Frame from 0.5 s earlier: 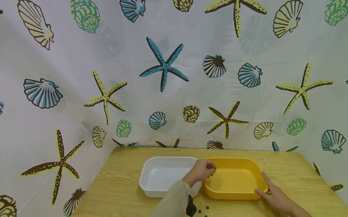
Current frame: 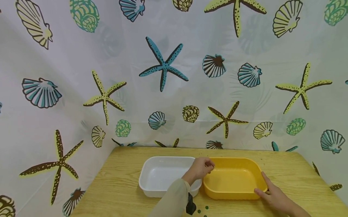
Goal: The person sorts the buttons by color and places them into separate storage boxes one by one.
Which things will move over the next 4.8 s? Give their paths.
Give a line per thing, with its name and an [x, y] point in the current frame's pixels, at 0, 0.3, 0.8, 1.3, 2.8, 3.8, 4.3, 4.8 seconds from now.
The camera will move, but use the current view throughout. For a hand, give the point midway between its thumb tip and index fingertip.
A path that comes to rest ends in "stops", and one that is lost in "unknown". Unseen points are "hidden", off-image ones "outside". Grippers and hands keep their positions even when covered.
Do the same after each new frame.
left hand: [201, 161] [201, 161] [202, 168] [194, 195] [188, 216] [187, 214] [189, 202] [194, 190]

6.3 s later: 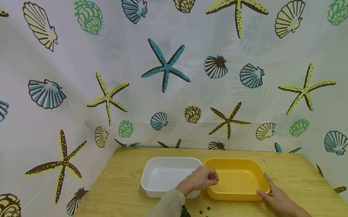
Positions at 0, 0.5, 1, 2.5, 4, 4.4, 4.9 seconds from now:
left hand: [204, 175] [204, 174] [204, 174] [203, 168] [195, 197] [191, 203] [190, 204]

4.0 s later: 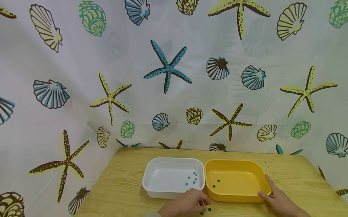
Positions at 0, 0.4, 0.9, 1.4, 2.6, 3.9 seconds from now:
dark green button: [202, 213] [202, 213] [202, 213] [202, 213] hidden [217, 193]
left hand: [196, 198] [192, 204] [191, 204] [192, 206] [192, 206] [205, 185]

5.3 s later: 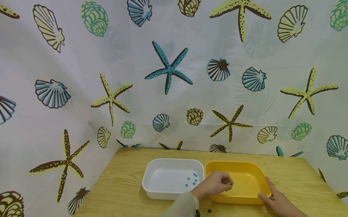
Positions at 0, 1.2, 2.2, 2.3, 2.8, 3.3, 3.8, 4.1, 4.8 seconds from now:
dark green button: [231, 184] hidden [224, 189] stops
left hand: [217, 178] [214, 174] [212, 172] [212, 172] [210, 184] [202, 201] [197, 212] [195, 214] [194, 213]

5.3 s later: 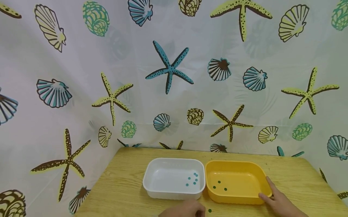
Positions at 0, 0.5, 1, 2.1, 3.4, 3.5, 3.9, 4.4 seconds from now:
dark green button: hidden hidden [207, 208] [219, 188] [217, 175] [216, 175] [213, 171] [212, 170]
left hand: [193, 211] [192, 205] [196, 199] [206, 181] [204, 170] [204, 169] [201, 165] [201, 165]

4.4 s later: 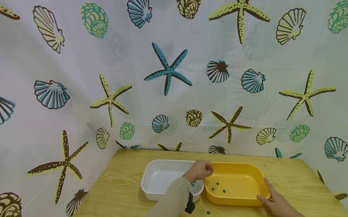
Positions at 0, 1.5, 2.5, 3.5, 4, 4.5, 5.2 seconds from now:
dark green button: [211, 172] hidden [208, 179] stops
left hand: [200, 166] [199, 175] [198, 208] [197, 214] [196, 214] [196, 213] [194, 204]

